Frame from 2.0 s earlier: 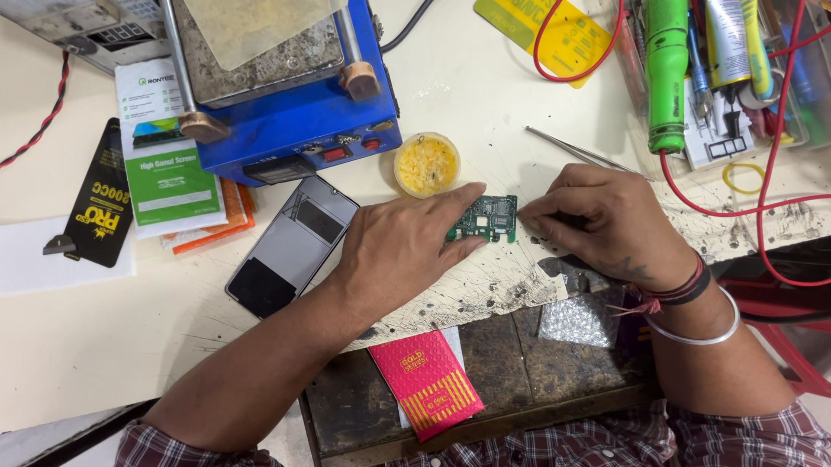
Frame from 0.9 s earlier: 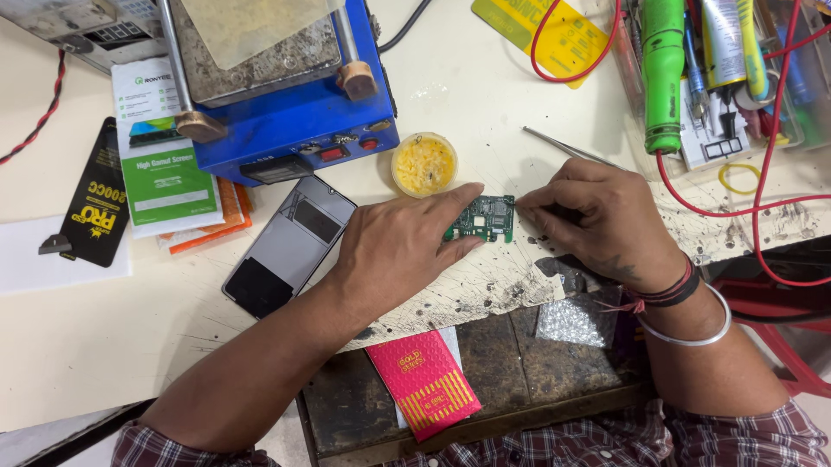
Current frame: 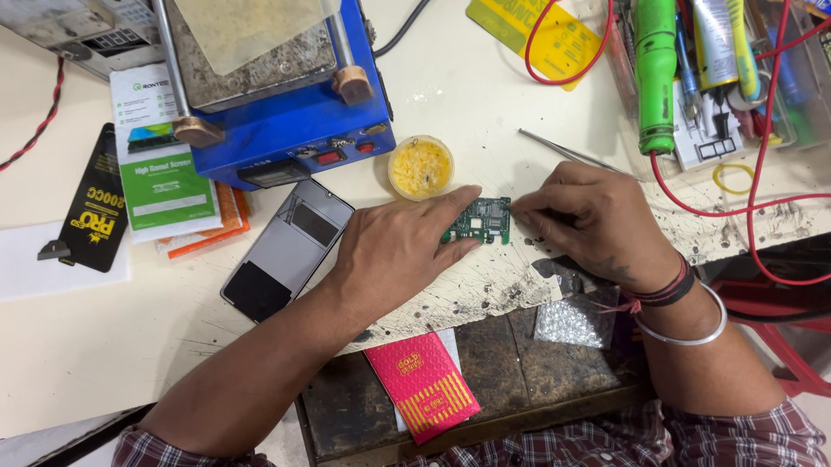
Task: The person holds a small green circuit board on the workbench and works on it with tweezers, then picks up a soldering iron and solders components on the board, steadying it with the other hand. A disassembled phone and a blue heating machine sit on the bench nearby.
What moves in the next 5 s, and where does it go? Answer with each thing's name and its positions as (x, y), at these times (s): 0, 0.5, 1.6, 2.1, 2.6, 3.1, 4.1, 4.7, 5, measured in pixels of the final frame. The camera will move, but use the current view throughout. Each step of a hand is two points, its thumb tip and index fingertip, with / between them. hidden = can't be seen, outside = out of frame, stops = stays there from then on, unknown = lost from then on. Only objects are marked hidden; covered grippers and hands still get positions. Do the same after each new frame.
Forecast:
small green circuit board: (480, 219) (480, 220) (482, 221) (480, 220) (486, 231) (492, 236) stops
small metal scalpel blade: hidden (514, 202) hidden (537, 169) (543, 176) stops
left hand: (476, 247)/(472, 187) (475, 248)/(470, 187) (475, 232)/(465, 225) (473, 257)/(459, 206) (465, 253)/(477, 203) (468, 257)/(478, 211) (471, 261)/(452, 238) (470, 263)/(449, 242) (469, 261)/(446, 244)
right hand: (526, 220)/(520, 205) (530, 213)/(525, 200) (540, 196)/(533, 185) (575, 179)/(568, 160) outside outside (659, 243)/(647, 231) (655, 239)/(645, 246) (657, 236)/(647, 244)

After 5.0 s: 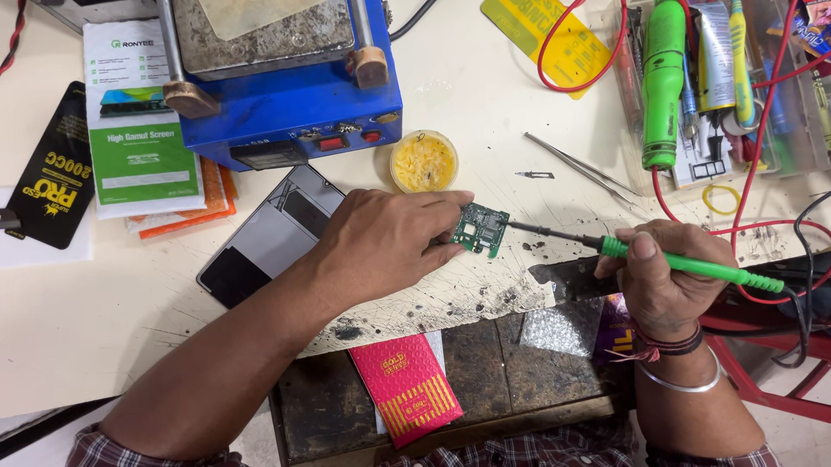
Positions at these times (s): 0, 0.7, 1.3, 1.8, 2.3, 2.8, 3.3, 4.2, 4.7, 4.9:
slim green soldering iron with black cord: (636, 253) (630, 248) (616, 233) (618, 234) (616, 236) (617, 239) (617, 242) (626, 248) stops
left hand: (457, 252)/(434, 233) (455, 249)/(442, 227) (458, 246)/(438, 227) (458, 249)/(435, 231) (458, 250)/(429, 234) (460, 249)/(437, 230) (458, 251)/(433, 233) (459, 252)/(448, 221) (458, 255)/(430, 236) (460, 255)/(431, 236)
right hand: (645, 238)/(632, 246) (632, 230)/(618, 235) (616, 222)/(601, 226) (613, 223)/(599, 229) (614, 225)/(599, 228) (616, 227)/(600, 231) (616, 227)/(602, 231) (628, 229)/(615, 239) stops

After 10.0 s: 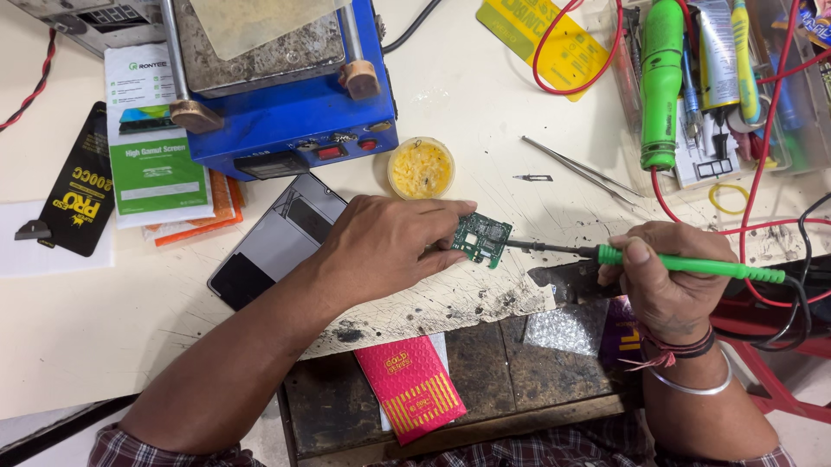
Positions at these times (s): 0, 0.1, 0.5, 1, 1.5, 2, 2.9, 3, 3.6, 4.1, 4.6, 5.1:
left hand: (460, 262)/(435, 243) (460, 262)/(435, 242) (459, 262)/(433, 244) (459, 261)/(433, 244) (459, 260)/(443, 237) (459, 261)/(437, 240) (459, 261)/(440, 239) (459, 261)/(440, 239) (457, 260)/(452, 226) (455, 261)/(432, 242) (455, 261)/(427, 244) (455, 261)/(451, 231)

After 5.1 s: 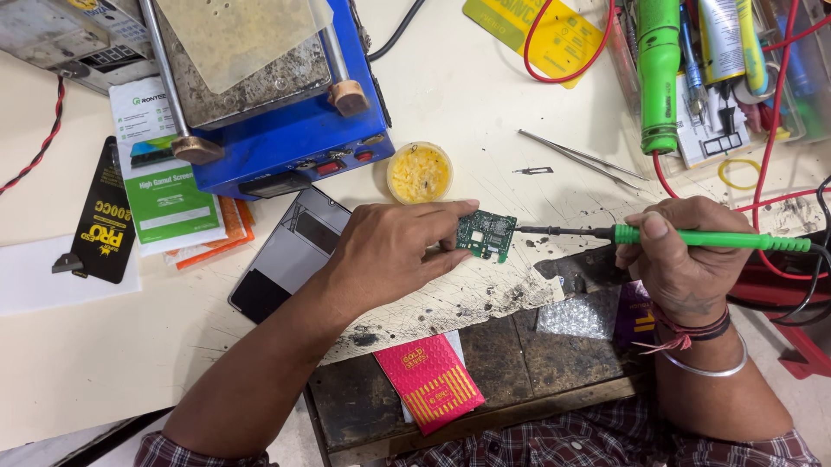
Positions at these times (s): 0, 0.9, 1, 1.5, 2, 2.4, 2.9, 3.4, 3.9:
left hand: (465, 258)/(459, 230) (465, 259)/(437, 249) stops

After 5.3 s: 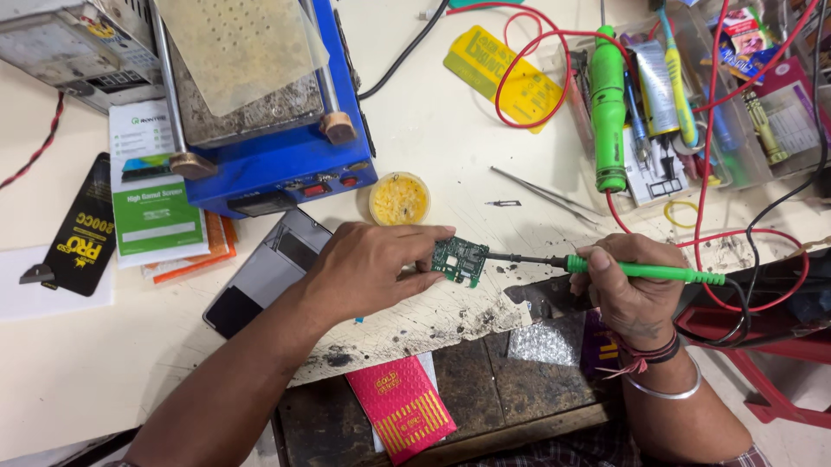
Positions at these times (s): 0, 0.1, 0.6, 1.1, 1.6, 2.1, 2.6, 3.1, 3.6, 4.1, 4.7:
slim green soldering iron with black cord: (600, 267) (599, 271) (606, 273) (606, 273) (613, 270) (612, 264) (608, 273) (596, 278) (593, 282) stops
left hand: (440, 282)/(453, 233) (439, 283)/(454, 234) (440, 283)/(411, 271) (437, 284)/(405, 274) (439, 283)/(410, 272) (439, 282)/(433, 261) (442, 281)/(409, 272) (438, 282)/(427, 260) (437, 281)/(412, 275) stops
right hand: (597, 251)/(590, 263) (598, 253)/(592, 265) (604, 253)/(603, 269) (605, 253)/(603, 271) (613, 250)/(609, 267) (614, 245)/(610, 262) (606, 253)/(601, 263) (582, 268)/(576, 261) (573, 280)/(580, 263) (578, 277)/(584, 270) (577, 276)/(583, 269)

